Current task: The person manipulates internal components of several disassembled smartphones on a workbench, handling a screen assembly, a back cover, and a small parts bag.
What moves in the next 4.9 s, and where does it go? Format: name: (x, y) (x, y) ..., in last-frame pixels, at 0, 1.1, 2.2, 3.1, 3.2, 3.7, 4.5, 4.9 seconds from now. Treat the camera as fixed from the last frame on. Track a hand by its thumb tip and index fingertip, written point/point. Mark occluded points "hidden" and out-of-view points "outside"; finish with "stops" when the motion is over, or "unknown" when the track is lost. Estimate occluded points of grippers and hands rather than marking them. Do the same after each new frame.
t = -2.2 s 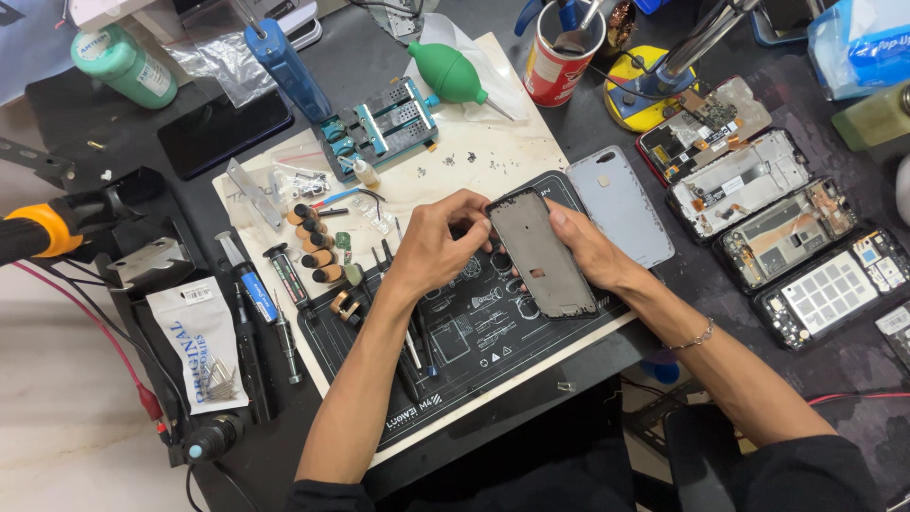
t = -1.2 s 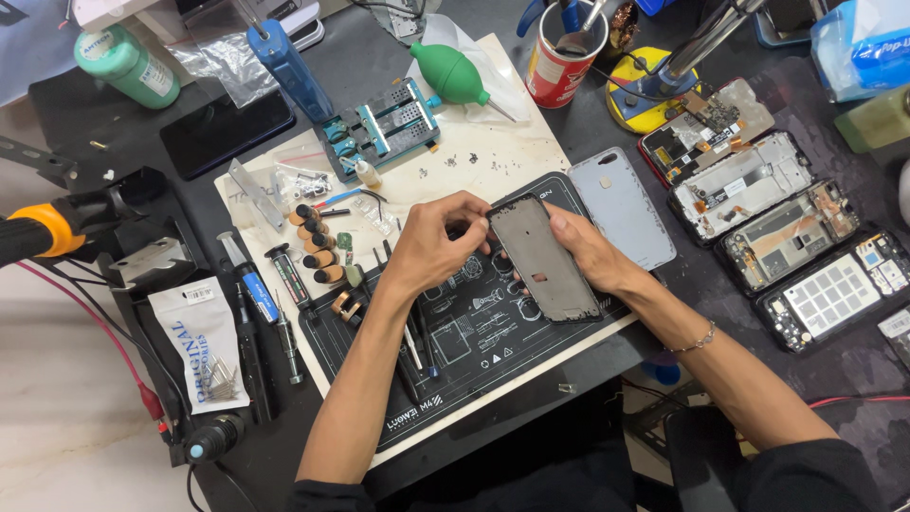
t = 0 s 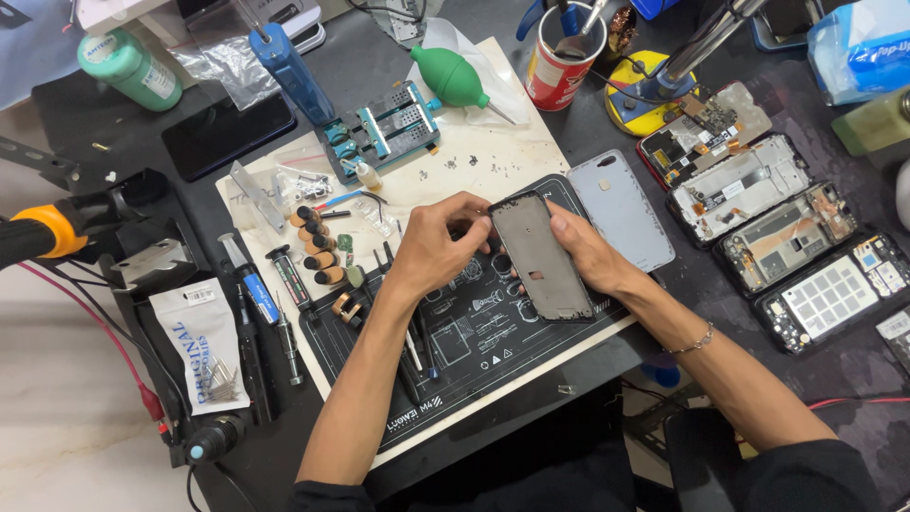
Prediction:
right hand: (556, 215)/(514, 218) (552, 233)/(512, 221) (555, 218)/(512, 218) (558, 217)/(513, 220) stops

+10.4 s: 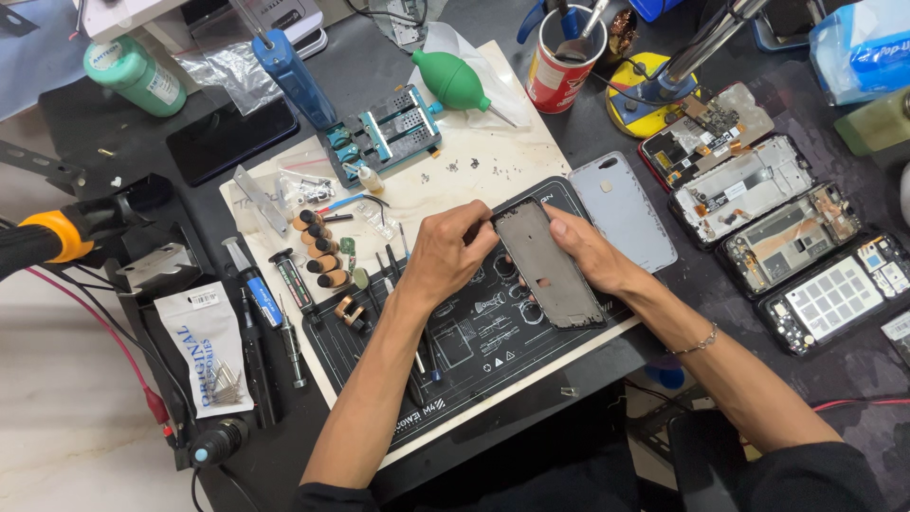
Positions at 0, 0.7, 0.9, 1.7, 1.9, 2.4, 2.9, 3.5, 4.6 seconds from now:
right hand: (554, 219)/(512, 221) (553, 220)/(511, 225) (555, 221)/(512, 224) (556, 221)/(513, 225) (554, 223)/(513, 226) (557, 218)/(513, 222) (554, 219)/(514, 224) (556, 219)/(515, 224) (567, 205)/(522, 222)

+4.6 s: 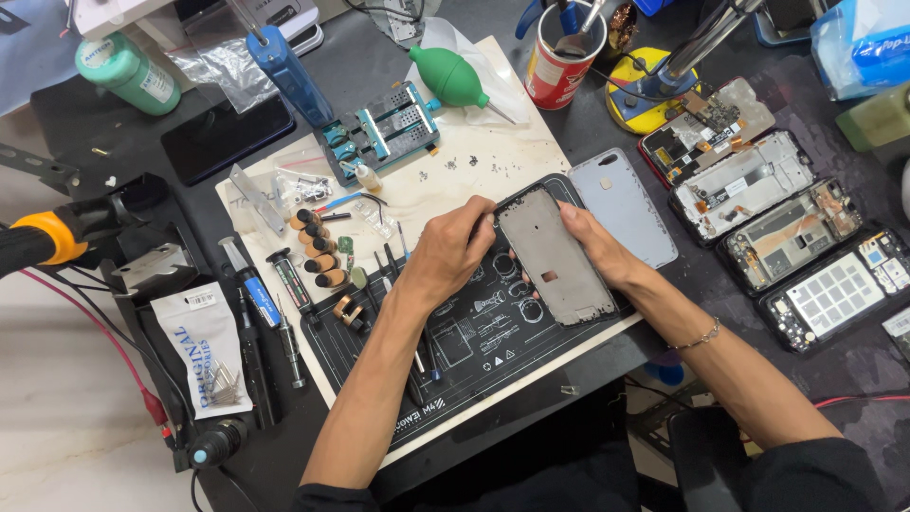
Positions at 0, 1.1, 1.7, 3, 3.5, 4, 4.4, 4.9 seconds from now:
gray phone frame with black rim: (556, 256) (560, 255) (552, 254) (563, 253) (567, 252) (568, 251) (574, 249) (564, 251)
right hand: (566, 204)/(521, 221) (571, 198)/(520, 227) (565, 206)/(519, 220) (570, 196)/(520, 226) stops

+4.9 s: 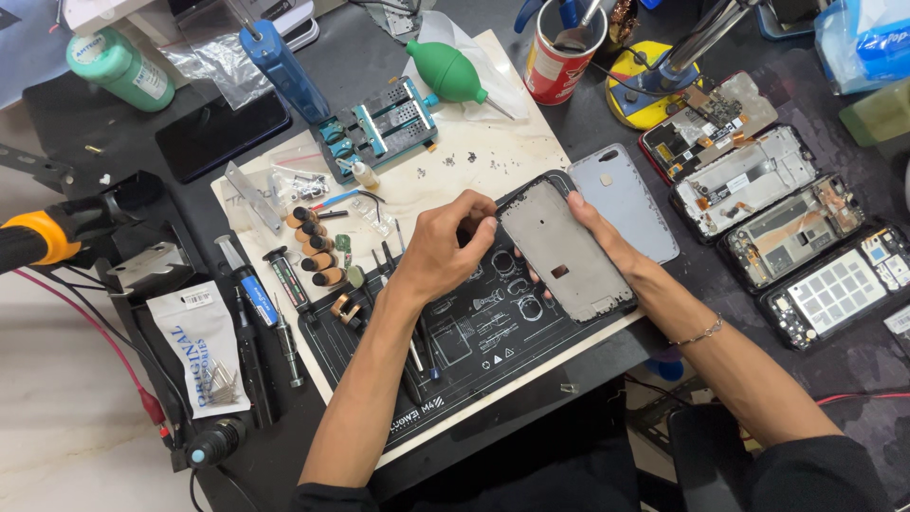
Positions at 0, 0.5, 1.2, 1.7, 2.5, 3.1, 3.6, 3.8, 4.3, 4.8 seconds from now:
gray phone frame with black rim: (564, 252) (564, 254) (573, 250) (561, 257) (565, 259) (573, 255) (581, 249) stops
right hand: (575, 192)/(519, 222) (569, 197)/(521, 229) (576, 188)/(522, 226) (565, 209)/(520, 221) (560, 203)/(522, 227) (564, 194)/(523, 238) (572, 184)/(522, 230) (574, 183)/(523, 229) stops

